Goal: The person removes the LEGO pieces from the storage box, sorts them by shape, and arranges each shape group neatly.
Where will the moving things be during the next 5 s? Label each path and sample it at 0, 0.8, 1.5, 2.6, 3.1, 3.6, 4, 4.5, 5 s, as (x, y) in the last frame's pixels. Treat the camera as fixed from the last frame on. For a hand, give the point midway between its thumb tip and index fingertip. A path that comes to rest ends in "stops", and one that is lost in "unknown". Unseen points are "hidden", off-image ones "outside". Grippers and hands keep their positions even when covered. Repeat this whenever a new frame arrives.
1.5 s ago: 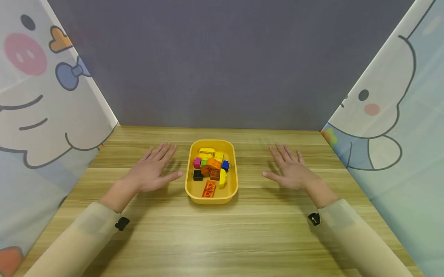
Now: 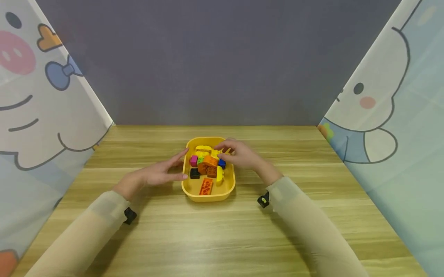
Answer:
orange curved LEGO brick: (211, 161) (211, 161) (210, 160) (211, 149) (229, 148) (250, 148) (255, 148) (250, 148) (245, 151)
right hand: (215, 154) (206, 160) (204, 162) (206, 151) (223, 150) (246, 149) (253, 149) (249, 149) (243, 151)

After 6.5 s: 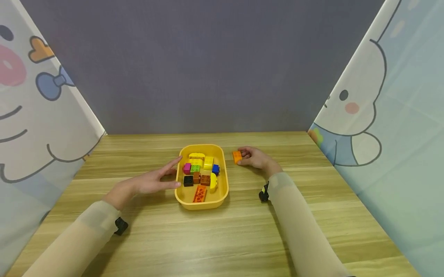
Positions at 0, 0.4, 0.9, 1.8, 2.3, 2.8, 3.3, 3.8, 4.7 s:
orange curved LEGO brick: (200, 194) (200, 194) (200, 194) (200, 194) (200, 194) (200, 194) (194, 188) (196, 186) (197, 175)
right hand: (237, 157) (238, 157) (240, 153) (211, 161) (194, 173) (195, 195) (193, 190) (194, 190) (195, 178)

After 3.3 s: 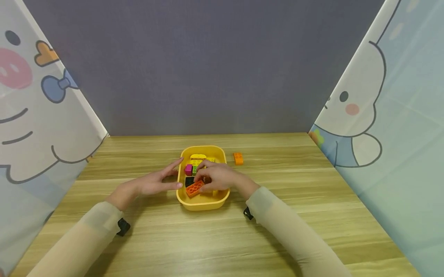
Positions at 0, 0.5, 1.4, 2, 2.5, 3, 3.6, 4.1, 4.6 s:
orange curved LEGO brick: (195, 189) (197, 187) (198, 175) (201, 176) (198, 174) (201, 161) (223, 154) (242, 153) (255, 149)
right hand: (193, 190) (195, 191) (196, 179) (198, 181) (197, 179) (198, 167) (220, 155) (239, 155) (256, 150)

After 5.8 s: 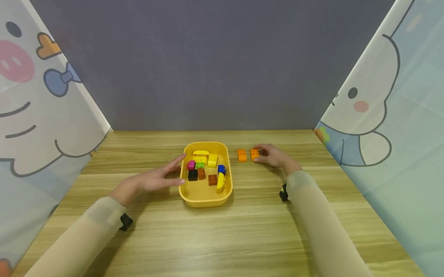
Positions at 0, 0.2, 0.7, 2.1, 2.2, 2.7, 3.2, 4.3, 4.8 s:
right hand: (254, 154) (254, 154) (254, 153) (260, 153) (261, 151) (253, 152) (224, 154) (196, 158) (195, 160)

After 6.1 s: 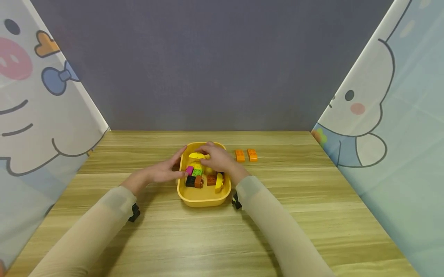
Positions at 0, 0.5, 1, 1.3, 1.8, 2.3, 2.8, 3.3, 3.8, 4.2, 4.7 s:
yellow curved LEGO brick: (197, 155) (203, 150) (219, 152) (229, 155) (235, 155) (249, 151) (263, 145) (270, 145) (268, 148) (265, 153) (263, 155)
right hand: (195, 158) (198, 150) (215, 154) (224, 158) (233, 159) (247, 152) (266, 148) (270, 147) (268, 150) (264, 154) (264, 155)

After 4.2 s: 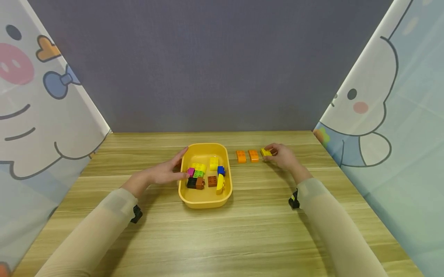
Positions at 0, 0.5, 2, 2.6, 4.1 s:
right hand: (266, 154) (266, 156) (200, 156) (195, 166) (200, 166)

